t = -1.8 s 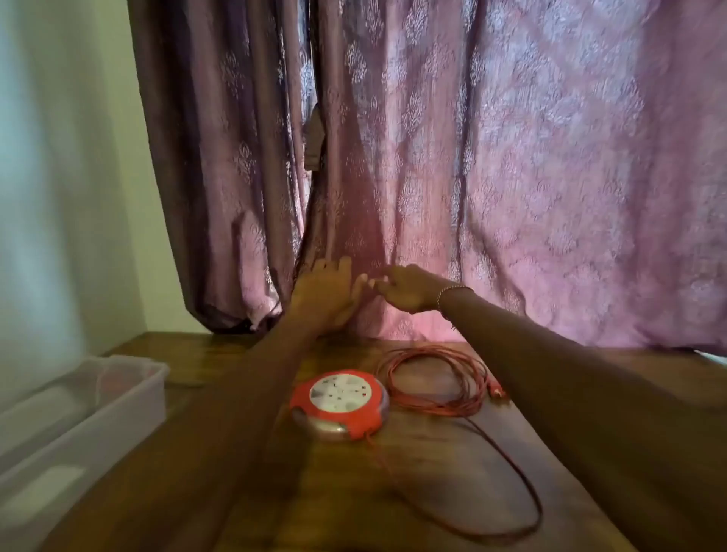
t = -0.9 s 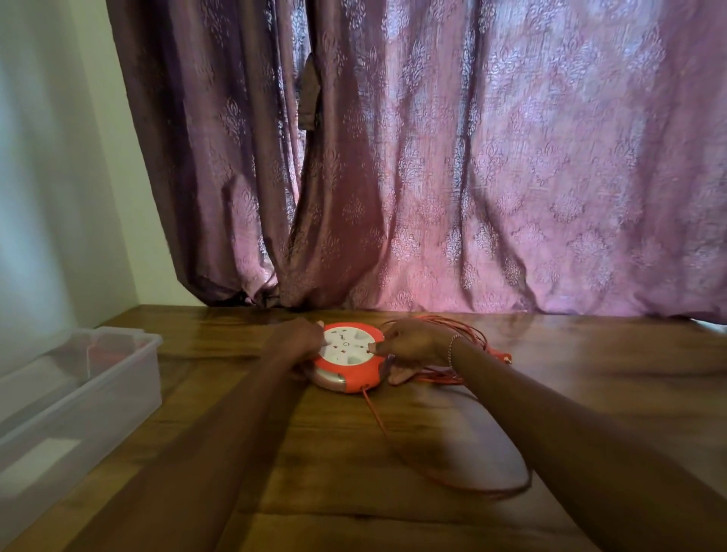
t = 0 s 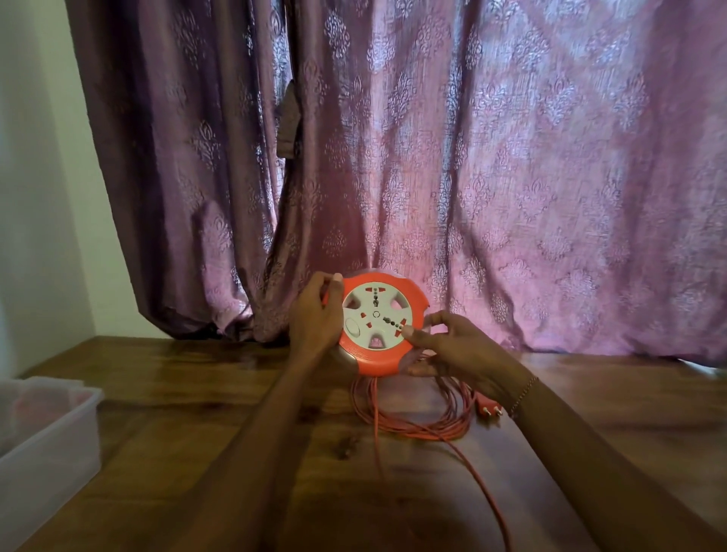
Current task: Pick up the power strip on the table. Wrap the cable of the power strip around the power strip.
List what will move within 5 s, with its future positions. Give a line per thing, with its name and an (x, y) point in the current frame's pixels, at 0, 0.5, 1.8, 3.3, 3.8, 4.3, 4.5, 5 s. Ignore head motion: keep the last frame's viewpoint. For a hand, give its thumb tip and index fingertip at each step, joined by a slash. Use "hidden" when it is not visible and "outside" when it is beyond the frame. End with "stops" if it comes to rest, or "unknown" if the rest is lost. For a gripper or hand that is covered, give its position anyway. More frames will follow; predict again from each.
round orange and white power strip reel with cable: (377, 320) (382, 301) (399, 271) (409, 263) (404, 261) (403, 262) (404, 259) (411, 261)
left hand: (335, 276)/(339, 295) (339, 255)/(347, 279) (361, 231)/(361, 261) (366, 220)/(368, 246) (362, 227)/(366, 256) (359, 222)/(366, 250) (359, 222)/(368, 248) (365, 223)/(372, 251)
right hand: (401, 331)/(414, 328) (408, 306)/(419, 301) (422, 302)/(387, 297) (423, 288)/(394, 283) (395, 283)/(396, 241) (428, 286)/(396, 265) (428, 279)/(390, 276) (422, 288)/(392, 250)

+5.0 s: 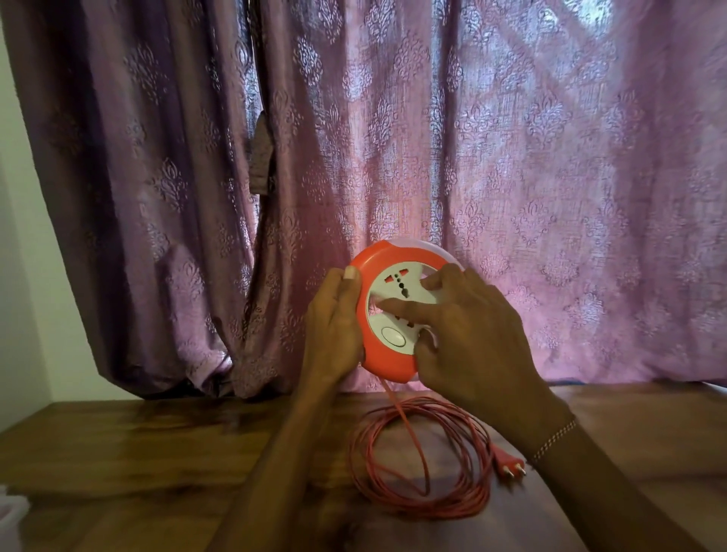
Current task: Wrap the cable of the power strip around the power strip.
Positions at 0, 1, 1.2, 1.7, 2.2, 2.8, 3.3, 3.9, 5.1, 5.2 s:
right hand: (423, 338)/(384, 295) (424, 327)/(382, 314) (422, 336)/(381, 296) (394, 324)/(397, 284) (431, 333)/(384, 324) (390, 318)/(409, 274) (429, 348)/(382, 317) (421, 324)/(399, 311) (399, 310)/(407, 274) (414, 318)/(397, 305)

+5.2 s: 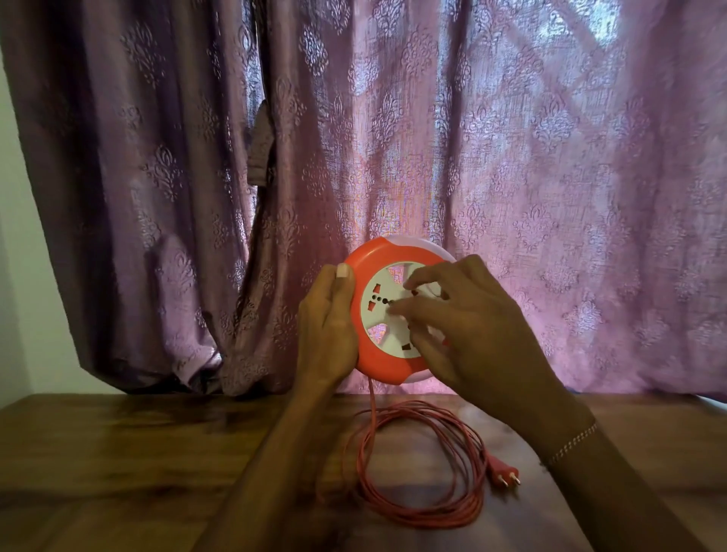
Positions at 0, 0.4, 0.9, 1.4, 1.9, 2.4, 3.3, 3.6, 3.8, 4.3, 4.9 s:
right hand: (414, 319)/(397, 305) (422, 338)/(381, 293) (415, 310)/(403, 283) (429, 338)/(383, 319) (385, 319)/(414, 276) (430, 357)/(377, 323) (395, 314)/(410, 273) (435, 349)/(386, 323) (441, 360)/(373, 319) (395, 320)/(411, 276) (430, 339)/(379, 306)

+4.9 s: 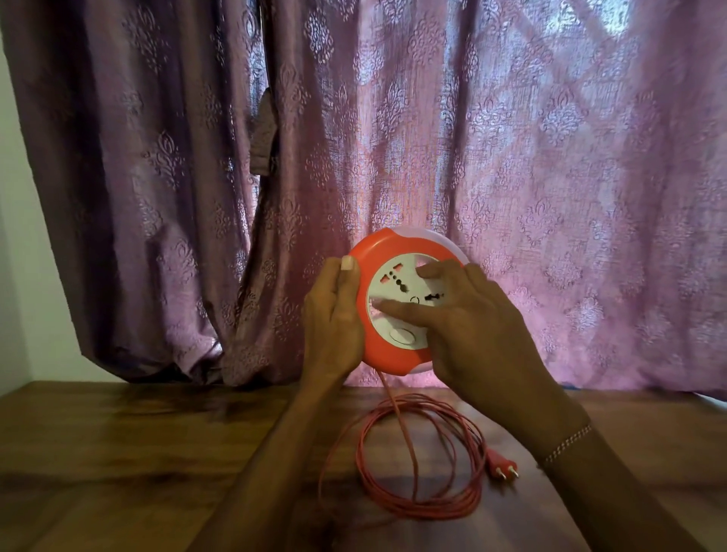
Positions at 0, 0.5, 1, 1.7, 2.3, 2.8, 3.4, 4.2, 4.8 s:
right hand: (432, 332)/(382, 297) (395, 314)/(410, 267) (429, 330)/(391, 326) (392, 311)/(416, 265) (429, 325)/(382, 312) (395, 307)/(420, 263) (437, 323)/(383, 310) (433, 309)/(411, 288) (434, 326)/(392, 289)

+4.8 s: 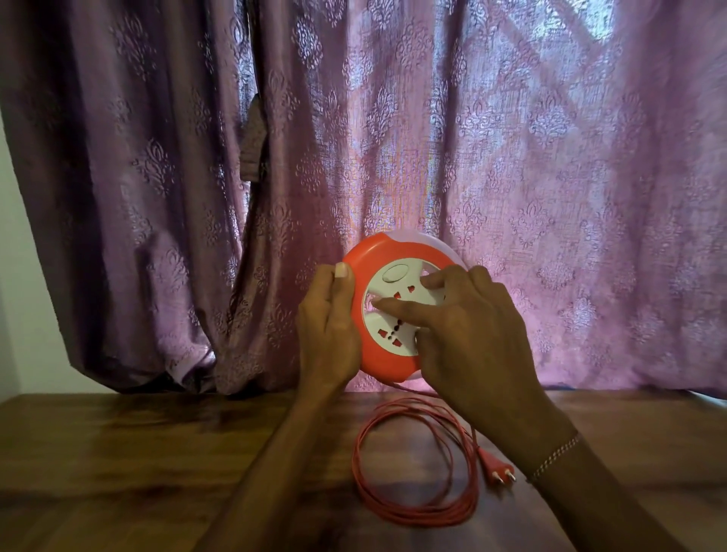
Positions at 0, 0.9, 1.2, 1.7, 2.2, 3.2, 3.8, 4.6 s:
right hand: (426, 331)/(384, 294) (430, 334)/(384, 319) (422, 337)/(381, 296) (397, 309)/(400, 275) (426, 336)/(382, 324) (443, 353)/(382, 323) (386, 328)/(399, 265) (450, 349)/(383, 327)

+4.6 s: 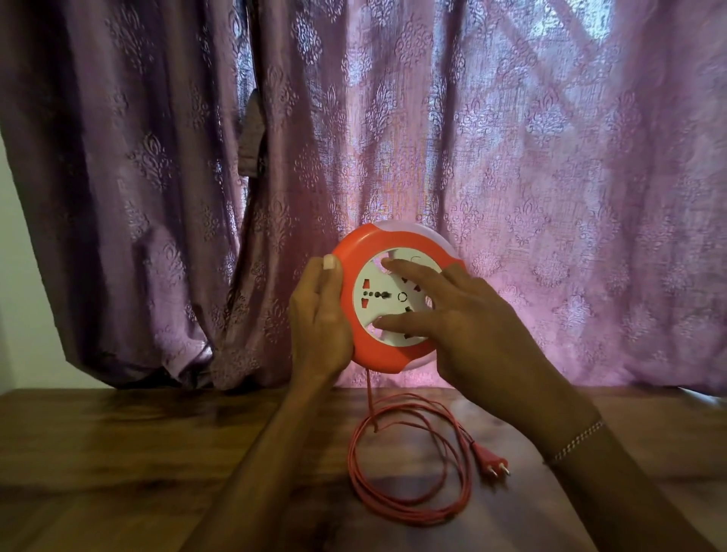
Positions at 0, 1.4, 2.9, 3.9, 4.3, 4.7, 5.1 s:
right hand: (446, 343)/(379, 322) (427, 343)/(377, 321) (423, 335)/(375, 292) (424, 327)/(380, 317) (424, 319)/(374, 285) (383, 310)/(402, 258) (427, 315)/(392, 307)

